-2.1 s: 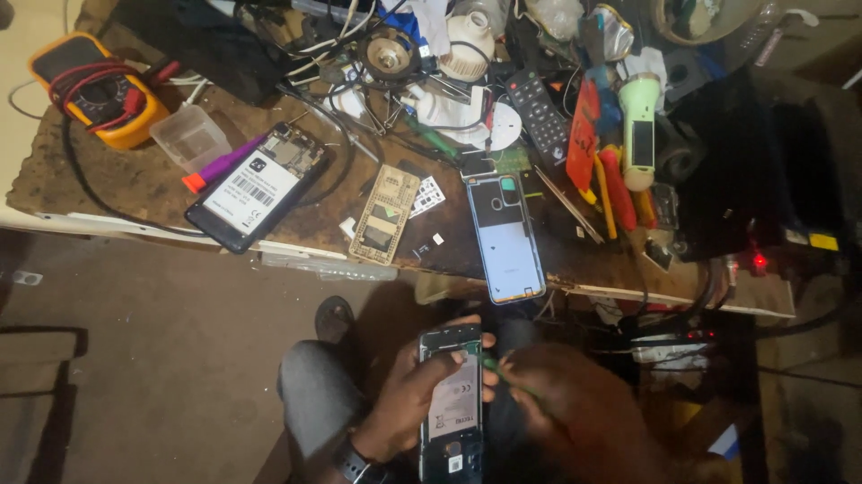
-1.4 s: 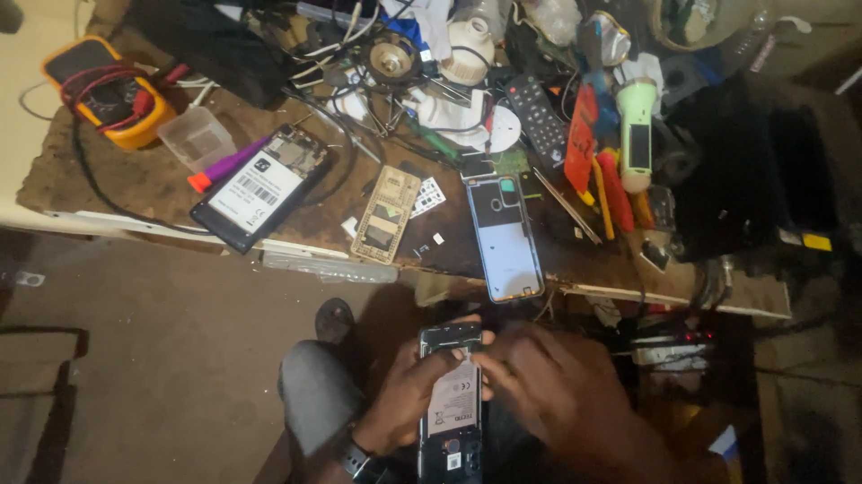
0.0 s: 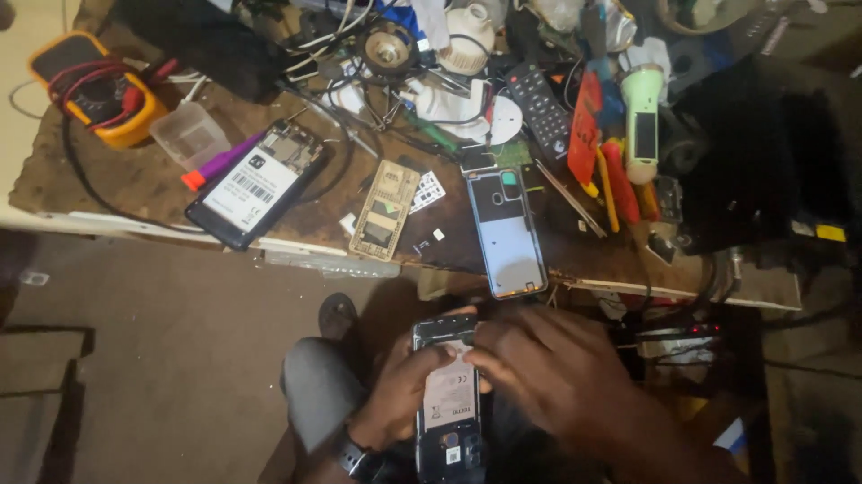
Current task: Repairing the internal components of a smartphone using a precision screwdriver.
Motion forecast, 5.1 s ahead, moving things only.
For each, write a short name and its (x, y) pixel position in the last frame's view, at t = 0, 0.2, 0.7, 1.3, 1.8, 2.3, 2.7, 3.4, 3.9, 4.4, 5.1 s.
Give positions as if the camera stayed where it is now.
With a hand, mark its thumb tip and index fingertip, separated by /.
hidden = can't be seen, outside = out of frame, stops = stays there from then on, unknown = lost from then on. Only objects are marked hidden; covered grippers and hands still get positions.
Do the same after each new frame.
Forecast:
green precision screwdriver: (481, 343) (481, 345) (505, 362) (572, 296) (574, 295) (575, 295) (569, 300) (576, 301) (521, 346) stops
left hand: (455, 351)/(473, 309) (456, 353)/(471, 319) (471, 366)/(486, 331) (449, 345)/(469, 310) (452, 347)/(472, 310) (452, 348)/(473, 310) (453, 346)/(473, 309) (454, 348)/(475, 310) (461, 355)/(480, 308) (461, 351)/(480, 309) (449, 335)/(484, 316)
right hand: (478, 360)/(481, 351) (473, 358)/(488, 353) (503, 381)/(500, 370) (576, 303)/(595, 298) (578, 306)/(596, 303) (580, 308)/(599, 302) (571, 310)/(594, 305) (580, 312)/(601, 307) (525, 359)/(546, 348) (525, 355)/(544, 346) (532, 364)/(551, 352)

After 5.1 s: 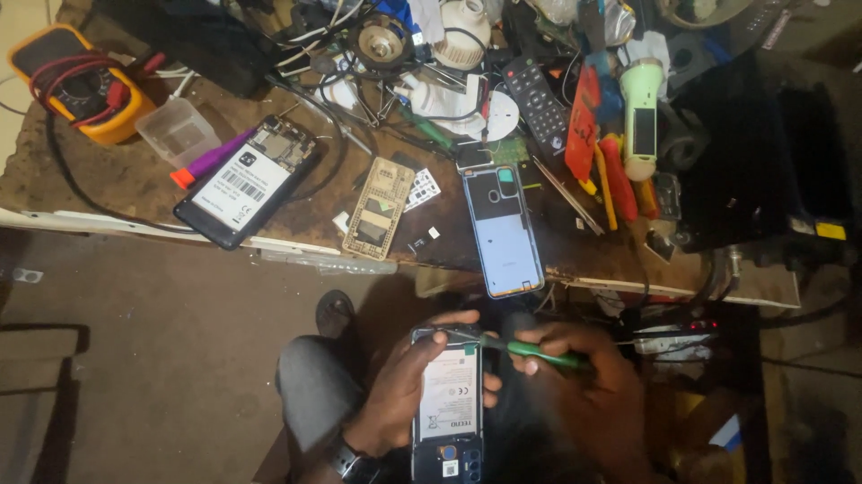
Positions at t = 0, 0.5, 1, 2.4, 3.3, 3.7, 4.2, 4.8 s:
green precision screwdriver: (517, 348) (517, 350) (512, 357) (513, 365) (514, 367) (512, 367) (511, 369) (482, 352)
left hand: (444, 337)/(480, 316) (450, 342)/(479, 316) (452, 341)/(479, 315) stops
right hand: (529, 365)/(547, 354) (525, 370)/(544, 355) (525, 379)/(539, 363) (523, 380)/(532, 372) (524, 383)/(529, 375) (521, 383)/(527, 370) (522, 390)/(517, 378) (480, 371)/(485, 361)

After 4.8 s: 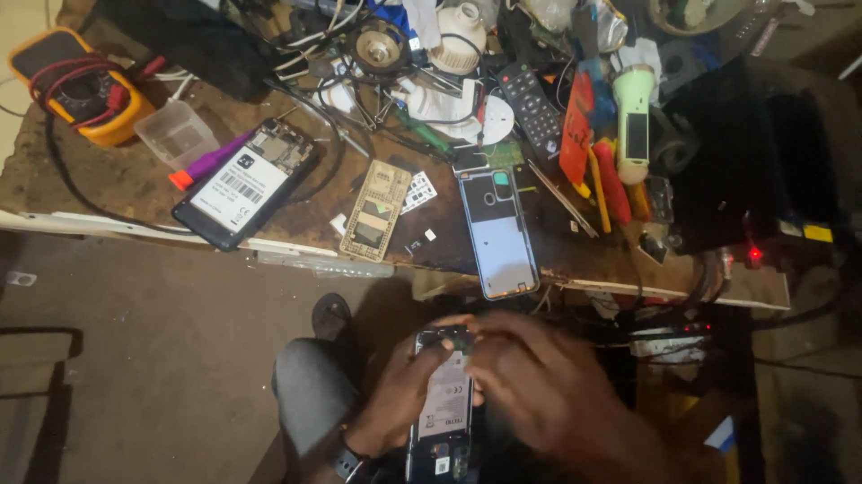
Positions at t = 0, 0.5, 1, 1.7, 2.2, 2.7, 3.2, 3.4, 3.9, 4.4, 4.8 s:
green precision screwdriver: (478, 351) (494, 364) (495, 368) (496, 363) (495, 367) (554, 302) (548, 301) (550, 310) (502, 348) stops
right hand: (476, 370)/(481, 359) (479, 365)/(486, 357) (482, 373)/(496, 364) (489, 375)/(498, 344) (485, 381)/(491, 360) (561, 311)/(591, 309) (550, 307)/(574, 305) (551, 319)/(581, 315) (506, 363)/(530, 349) (510, 360)/(533, 345) (514, 358)/(534, 345)

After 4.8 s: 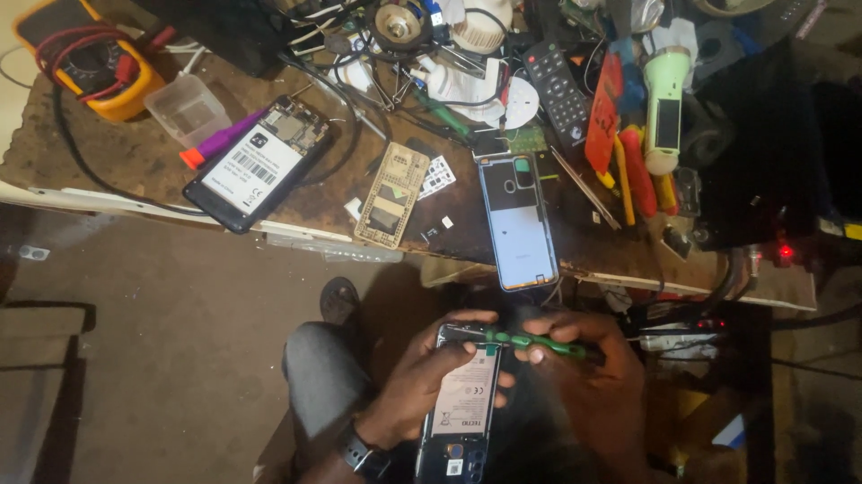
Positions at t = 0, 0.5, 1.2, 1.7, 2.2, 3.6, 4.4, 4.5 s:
green precision screwdriver: (527, 342) (524, 348) (509, 359) (490, 352) (500, 353) (506, 349) stops
right hand: (533, 354)/(555, 341) (531, 363)/(555, 347) (501, 378)/(509, 353) (494, 376)/(502, 360) (482, 362)/(490, 340) (480, 354)/(496, 345) (480, 360)/(500, 350) (485, 364)/(503, 351)

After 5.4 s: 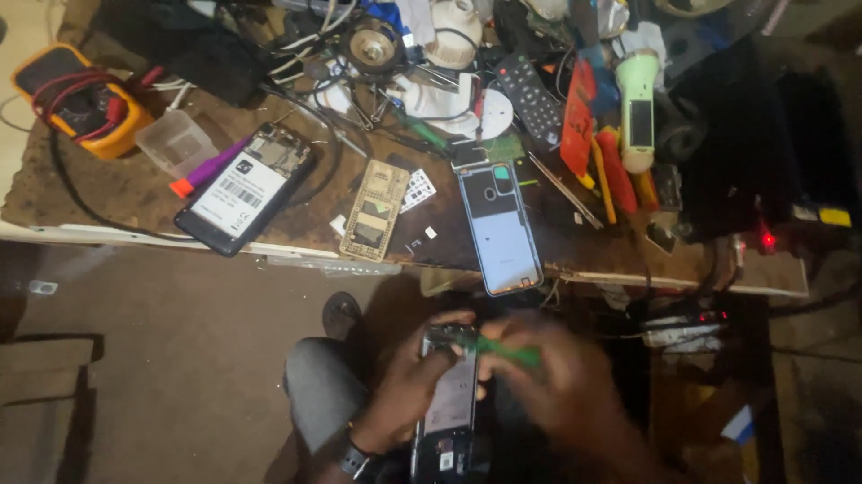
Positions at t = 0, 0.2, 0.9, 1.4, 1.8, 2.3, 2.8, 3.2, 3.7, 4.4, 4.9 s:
green precision screwdriver: (498, 350) (556, 265) (552, 261) (526, 325) (507, 342) (504, 342) (505, 345) (506, 349) stops
left hand: (462, 346)/(471, 320) (452, 345)/(463, 310) (449, 348)/(463, 314) (450, 357)/(470, 315) (454, 359)/(473, 317) (454, 358)/(474, 319) (406, 332)/(476, 316) (411, 329)/(472, 314) (412, 329)/(476, 317) (409, 328)/(475, 316) (416, 326)/(474, 320)
right hand: (497, 363)/(500, 348) (555, 279)/(579, 275) (558, 271)/(577, 264) (532, 333)/(553, 324) (503, 352)/(526, 339) (499, 350)/(521, 337) (500, 355)/(524, 341) (501, 359)/(525, 347) (500, 358)/(523, 347) (501, 363)/(522, 349) (502, 365)/(520, 350)

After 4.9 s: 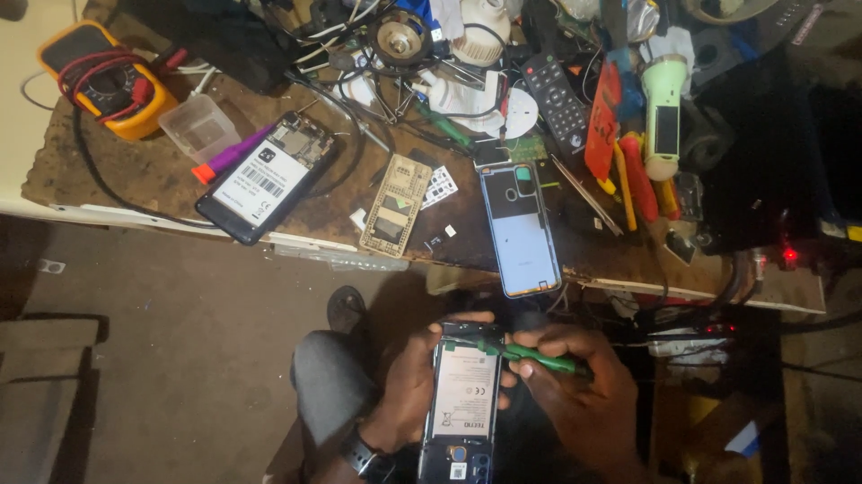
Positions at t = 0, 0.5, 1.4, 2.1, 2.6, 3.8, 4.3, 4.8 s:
green precision screwdriver: (525, 354) (525, 352) (527, 352) (529, 355) (527, 356) (512, 388) (492, 360) (496, 358)
left hand: (437, 323)/(493, 320) (435, 328)/(495, 323) (444, 333)/(494, 322) (432, 329)/(495, 320) (436, 332)/(496, 320) (481, 349)/(495, 321) stops
right hand: (523, 367)/(542, 352) (524, 367)/(544, 353) (531, 363)/(554, 351) (537, 373)/(558, 358) (530, 369)/(551, 356) (498, 396)/(500, 368) (497, 380)/(503, 368) (495, 382)/(500, 368)

